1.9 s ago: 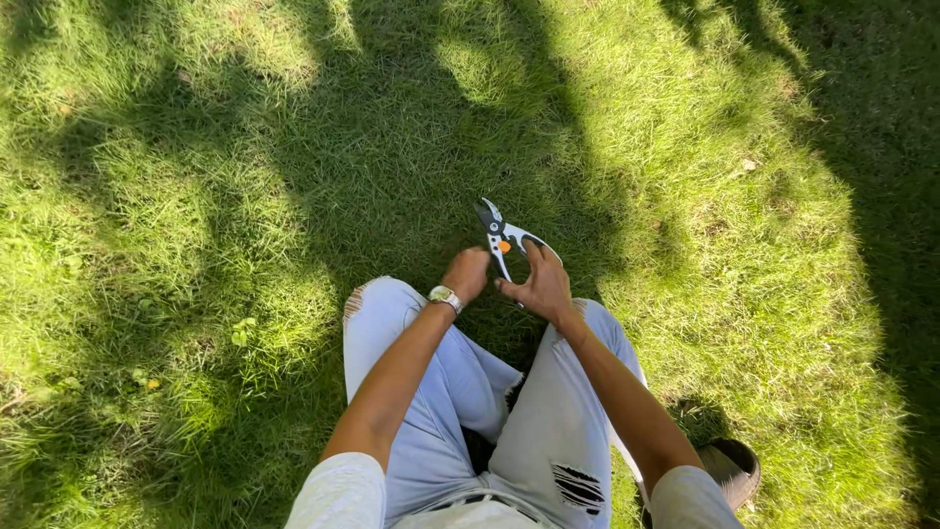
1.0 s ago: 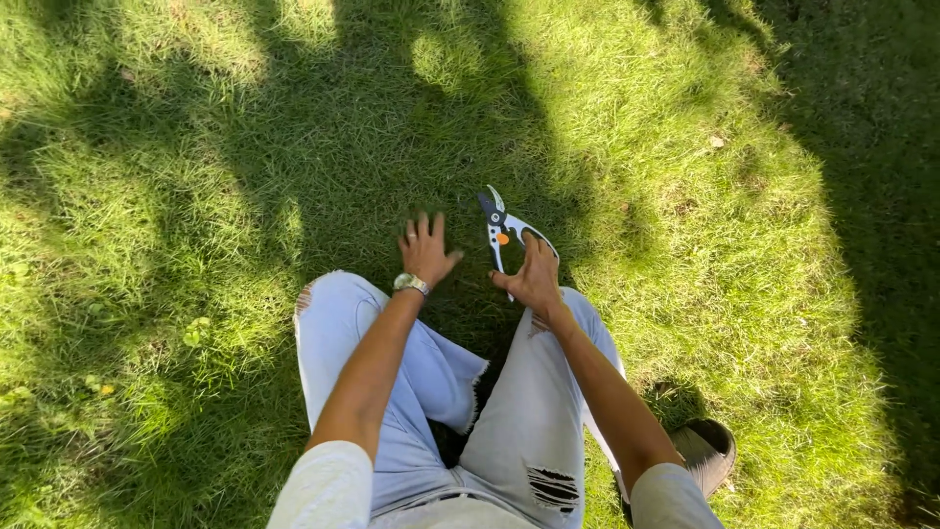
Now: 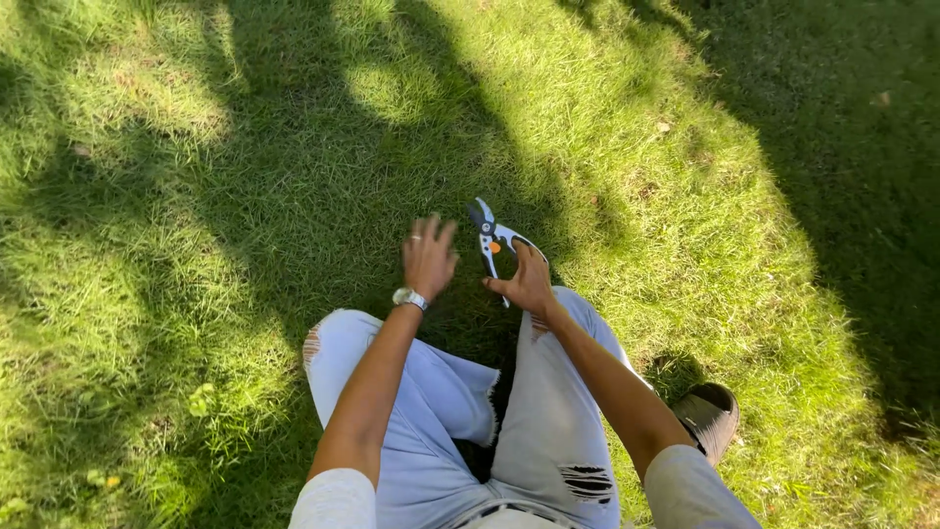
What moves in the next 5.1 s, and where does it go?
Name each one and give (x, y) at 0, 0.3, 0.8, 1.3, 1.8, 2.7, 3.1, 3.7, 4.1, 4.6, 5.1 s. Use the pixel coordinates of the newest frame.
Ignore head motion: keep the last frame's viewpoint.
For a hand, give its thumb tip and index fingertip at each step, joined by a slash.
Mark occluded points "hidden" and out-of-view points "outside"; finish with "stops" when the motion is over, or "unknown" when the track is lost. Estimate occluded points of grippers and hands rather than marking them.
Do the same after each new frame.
white pruning shears with orange button: (496, 242) (493, 233) (498, 278) (490, 279) (493, 282) (511, 273) (492, 282) (494, 279) (486, 274) (508, 261) (493, 284)
left hand: (454, 257)/(452, 225) (442, 259)/(447, 259) (460, 262)/(460, 229) (460, 238)/(461, 239) (456, 234)/(457, 236) (460, 269)/(451, 246) (453, 247)/(456, 247) (444, 235)/(450, 236) (449, 235)/(452, 238) (459, 271)/(453, 253) (447, 253)/(452, 254)
right hand: (485, 282)/(515, 240) (480, 272)/(514, 234) (492, 316)/(518, 272) (487, 317)/(504, 285) (490, 317)/(507, 292) (514, 309)/(524, 267) (499, 316)/(505, 276) (501, 314)/(509, 273) (496, 305)/(494, 287) (508, 299)/(525, 254) (501, 320)/(505, 275)

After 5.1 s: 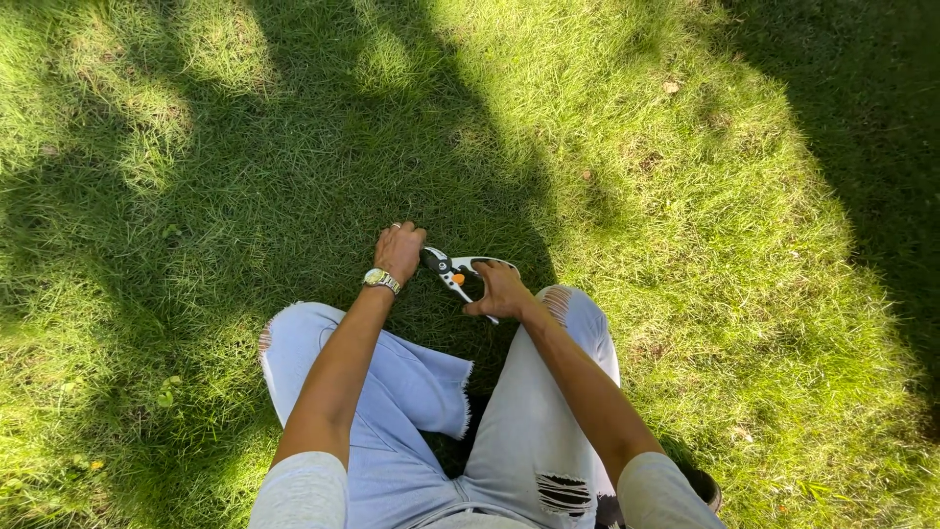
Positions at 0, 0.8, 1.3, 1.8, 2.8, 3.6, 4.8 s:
right hand: (466, 313)/(474, 265) (455, 311)/(467, 268) (460, 306)/(466, 277) (455, 305)/(463, 283) (473, 310)/(479, 261) (466, 311)/(474, 267) (458, 301)/(461, 263)

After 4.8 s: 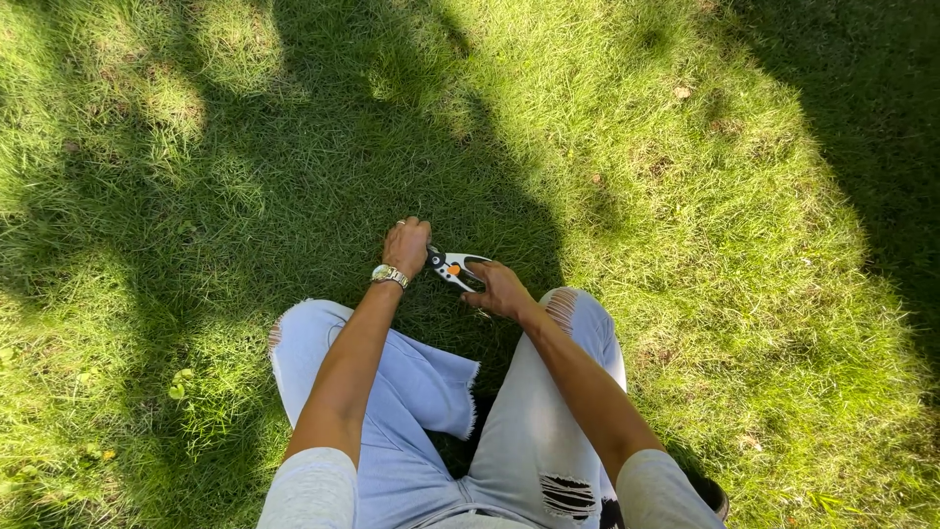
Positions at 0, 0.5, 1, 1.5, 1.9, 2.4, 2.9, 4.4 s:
white pruning shears with orange button: (455, 267) (473, 259) (454, 276) (440, 275) (458, 272) (458, 273) (445, 270) (458, 266)
left hand: (420, 239)/(425, 238) (385, 234)/(386, 226) (402, 246)/(407, 248) (404, 243)/(405, 241) (393, 248)/(391, 243) (411, 239)/(417, 238) (411, 238)/(416, 238) (400, 241)/(391, 214)
right hand: (463, 300)/(468, 262) (474, 297)/(491, 250) (460, 315)/(470, 264) (450, 306)/(456, 279) (461, 309)/(476, 260) (459, 311)/(476, 262) (447, 307)/(460, 266) (460, 307)/(475, 254)

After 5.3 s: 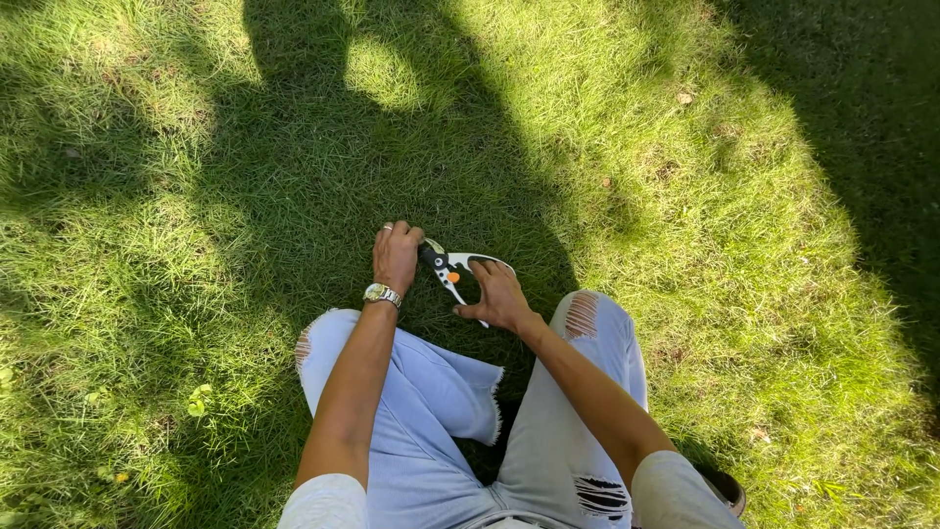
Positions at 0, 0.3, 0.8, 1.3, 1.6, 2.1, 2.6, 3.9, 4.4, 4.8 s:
white pruning shears with orange button: (454, 273) (444, 268) (472, 274) (460, 287) (447, 284) (462, 289) (441, 290) (435, 280) (442, 280) (443, 279)
left hand: (414, 240)/(418, 238) (411, 240)/(415, 239) (385, 228)/(383, 220) (407, 259)/(413, 256) (409, 257)/(414, 257) (407, 253)/(407, 251) (406, 256)/(411, 253) (397, 252)/(398, 251) (394, 245)/(394, 245) (390, 244)/(389, 242)
right hand: (454, 315)/(472, 260) (447, 306)/(457, 258) (473, 313)/(490, 261) (462, 327)/(476, 273) (454, 319)/(460, 274) (468, 329)/(477, 275) (448, 327)/(455, 286) (444, 318)/(448, 269) (448, 322)/(457, 269) (451, 314)/(457, 273)

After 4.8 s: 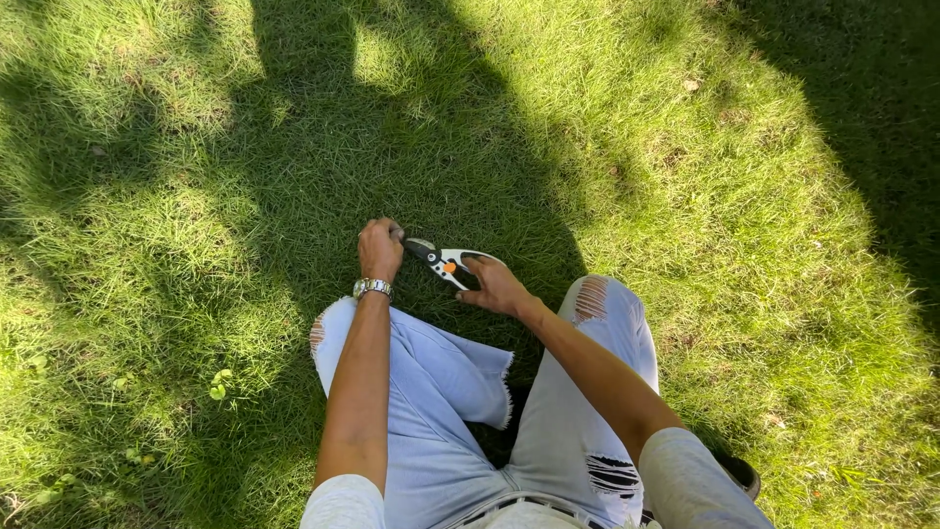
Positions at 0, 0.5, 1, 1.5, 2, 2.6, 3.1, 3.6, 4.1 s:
white pruning shears with orange button: (449, 264) (441, 267) (425, 264) (466, 264) (435, 252) (438, 252) (434, 252) (500, 253) (499, 258)
left hand: (398, 232)/(397, 231) (383, 228)/(379, 230) (369, 229)/(368, 227) (411, 238)/(402, 206) (398, 221)/(404, 217) (398, 220)/(402, 217) (392, 218)/(396, 213) (449, 255)/(446, 226) (434, 235)/(445, 230)
right hand: (458, 299)/(464, 259) (447, 308)/(458, 253) (441, 296)/(440, 257) (469, 303)/(485, 249) (437, 292)/(454, 238) (441, 292)/(455, 240) (441, 288)/(450, 251) (503, 293)/(516, 243) (506, 294)/(512, 244)

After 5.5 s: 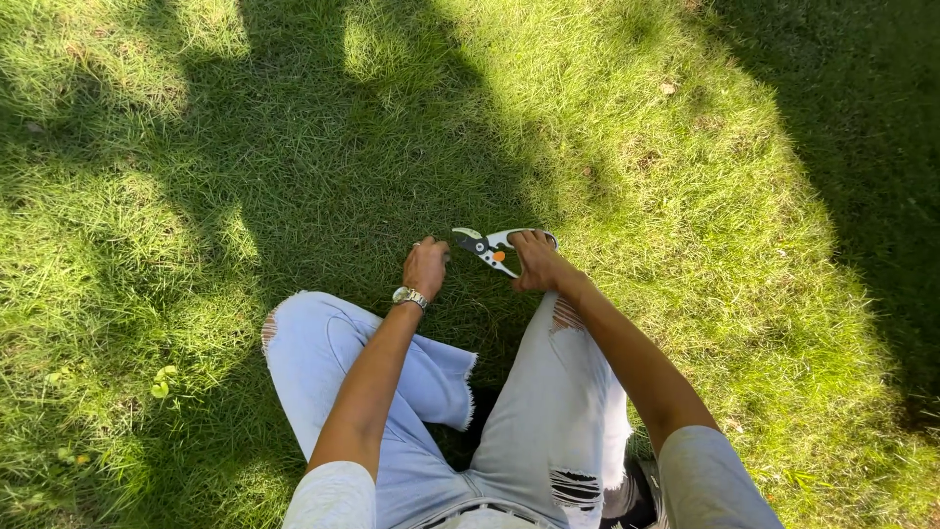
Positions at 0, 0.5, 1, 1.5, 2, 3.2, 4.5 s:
white pruning shears with orange button: (499, 251) (491, 267) (489, 265) (482, 266) (482, 268) (511, 252) (481, 269)
right hand: (515, 290)/(507, 241) (508, 300)/(501, 252) (508, 291)/(499, 267) (496, 295)/(489, 254) (496, 297)/(493, 266) (529, 284)/(517, 243) (498, 296)/(495, 277)

